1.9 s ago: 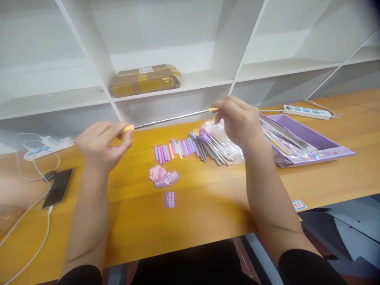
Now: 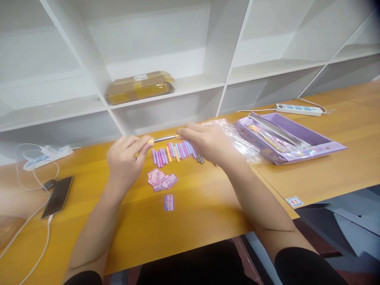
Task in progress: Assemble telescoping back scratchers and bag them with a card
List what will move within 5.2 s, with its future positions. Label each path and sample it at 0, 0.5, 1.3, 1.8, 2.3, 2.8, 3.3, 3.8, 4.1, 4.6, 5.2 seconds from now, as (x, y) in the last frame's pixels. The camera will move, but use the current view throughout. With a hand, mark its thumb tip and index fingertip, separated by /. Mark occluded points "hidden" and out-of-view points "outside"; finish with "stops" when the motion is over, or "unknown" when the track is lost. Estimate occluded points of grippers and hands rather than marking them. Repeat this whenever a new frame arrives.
yellow telescoping back scratcher: (160, 139) (160, 140) (161, 138) (160, 136) (158, 130) (157, 130) (159, 124) (164, 131) (164, 135) stops
left hand: (151, 143)/(153, 143) (150, 142)/(151, 142) (149, 141)/(147, 139) (144, 139)/(143, 138) (133, 136)/(131, 135) (123, 134)/(123, 134) (107, 134)/(105, 133) (110, 138)/(110, 143) (115, 144)/(117, 146) (114, 140)/(116, 145) (137, 141)/(139, 142)
right hand: (185, 136)/(180, 138) (181, 137)/(179, 140) (181, 136)/(178, 138) (184, 133)/(179, 133) (191, 127)/(187, 127) (199, 122)/(193, 123) (220, 113)/(215, 116) (221, 122)/(217, 121) (218, 126)/(214, 125) (223, 125)/(221, 125) (200, 127)/(199, 129)

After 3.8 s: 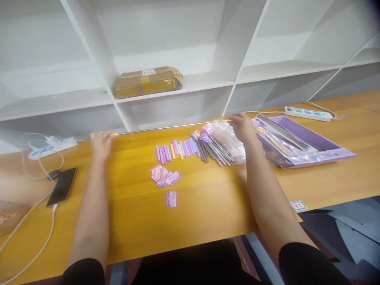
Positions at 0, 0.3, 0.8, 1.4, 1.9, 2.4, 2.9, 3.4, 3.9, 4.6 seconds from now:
yellow telescoping back scratcher: (169, 127) (169, 132) (171, 129) (172, 131) (173, 131) (176, 128) (171, 139) (174, 140) (165, 139) (163, 139)
left hand: (115, 132)/(115, 136) (120, 138)/(121, 140) (119, 133)/(120, 138) (142, 136)/(144, 137) (148, 135)/(151, 137) (151, 133)/(154, 135) (162, 139)/(163, 141) (161, 146)/(160, 146) (155, 148)/(156, 147) (155, 147)/(155, 143)
right hand: (228, 121)/(224, 120) (225, 126)/(221, 124) (229, 124)/(227, 124) (207, 126)/(205, 128) (202, 127)/(200, 128) (207, 121)/(203, 123) (184, 136)/(182, 139) (184, 137)/(185, 138) (214, 129)/(217, 131) (234, 144)/(239, 138)

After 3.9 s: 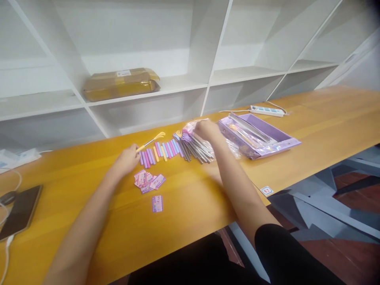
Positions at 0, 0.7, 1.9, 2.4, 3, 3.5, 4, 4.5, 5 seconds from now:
yellow telescoping back scratcher: (147, 143) (145, 144) (136, 128) (154, 126) (160, 131) (151, 134) (148, 135) (148, 134) (147, 137)
clear plastic bag: hidden (221, 146) (119, 125) (166, 188) (118, 142) (39, 132) (40, 130) (47, 133) (70, 137)
left hand: (137, 154)/(138, 153) (137, 153)/(137, 148) (151, 147)/(151, 151) (157, 155)/(151, 158) (130, 138)/(127, 143) (108, 132)/(111, 136) (102, 130)/(106, 135) (112, 131)/(115, 137) (129, 139)/(130, 139)
right hand: (193, 130)/(197, 132) (212, 143)/(217, 137) (145, 135)/(136, 122) (145, 123)/(148, 132) (158, 130)/(167, 144) (153, 131)/(161, 145) (149, 136)/(149, 144) (148, 135)/(148, 141) (144, 138)/(146, 144)

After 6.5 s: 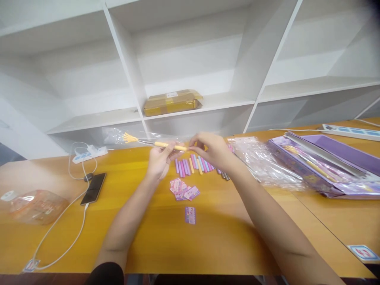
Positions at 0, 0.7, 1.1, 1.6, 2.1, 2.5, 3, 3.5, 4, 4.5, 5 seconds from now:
yellow telescoping back scratcher: (154, 143) (158, 135) (154, 137) (164, 139) (168, 138) (166, 133) (167, 131) (163, 130) (165, 130) (167, 128) (163, 160)
clear plastic bag: (144, 139) (154, 132) (151, 137) (163, 137) (166, 135) (165, 131) (165, 129) (160, 126) (162, 125) (165, 123) (162, 151)
left hand: (176, 142)/(177, 144) (174, 143)/(179, 152) (175, 144)/(176, 149) (170, 139)/(172, 141) (179, 144)/(178, 143) (181, 146)/(180, 148) (187, 160)/(185, 150) (186, 156)/(185, 153) (184, 158)/(184, 143) (182, 158)/(183, 143) (165, 136)/(164, 137)
right hand: (189, 147)/(192, 149) (177, 167)/(176, 153) (182, 156)/(178, 157) (179, 161)/(174, 160) (180, 158)/(182, 160) (181, 154)/(183, 157) (181, 153)/(185, 149) (181, 149)/(188, 160) (185, 148)/(183, 164) (185, 149)/(186, 163) (170, 188)/(169, 189)

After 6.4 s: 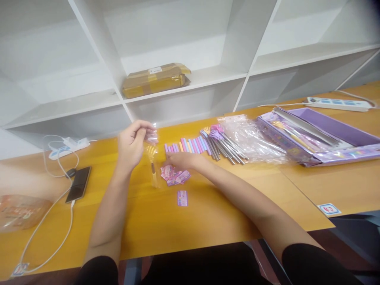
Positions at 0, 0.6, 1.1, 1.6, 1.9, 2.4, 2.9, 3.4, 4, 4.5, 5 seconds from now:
yellow telescoping back scratcher: (153, 167) (154, 167) (152, 169) (152, 174) (152, 176) (152, 177) (155, 178) stops
clear plastic bag: (153, 157) (154, 159) (152, 160) (151, 165) (151, 167) (150, 162) (154, 165) (157, 168) stops
pink and purple card: hidden hidden hidden hidden (166, 167) (166, 129) (155, 144) (155, 154) (156, 159) stops
left hand: (146, 127)/(153, 130) (146, 132)/(156, 134) (146, 131)/(155, 131) (143, 133)/(150, 129) (144, 132)/(147, 128) (148, 135)/(148, 130) (156, 141)/(155, 134) (158, 140)/(158, 134) (160, 141)/(159, 136) (159, 141)/(160, 135) (156, 138)/(159, 130)

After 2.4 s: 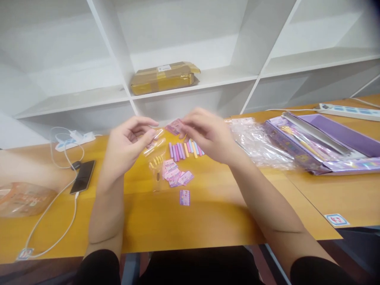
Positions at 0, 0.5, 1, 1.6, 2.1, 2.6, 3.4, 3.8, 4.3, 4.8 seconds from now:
yellow telescoping back scratcher: (158, 173) (162, 175) (165, 175) (165, 176) (164, 176) (163, 175) (163, 170) (162, 171) (161, 169) (161, 168)
clear plastic bag: (157, 158) (162, 162) (164, 165) (165, 168) (164, 169) (164, 167) (163, 163) stops
pink and purple card: (175, 127) (164, 140) (164, 150) (164, 155) (164, 157) (163, 156) (162, 155) (163, 155) (158, 150) (158, 146)
left hand: (157, 131)/(157, 127) (165, 138)/(163, 131) (167, 136)/(167, 131) (169, 138)/(167, 133) (168, 138)/(168, 132) (166, 135)/(168, 126) (162, 135)/(166, 125) (163, 135)/(164, 125) (155, 125)/(158, 124) (159, 135)/(158, 132)
right hand: (183, 128)/(177, 131) (174, 138)/(174, 135) (176, 140)/(168, 146) (176, 146)/(162, 153) (176, 152)/(155, 155) (172, 163)/(153, 155) (174, 165)/(154, 153) (171, 163)/(156, 155) (164, 155)/(162, 127) (161, 152)/(160, 122)

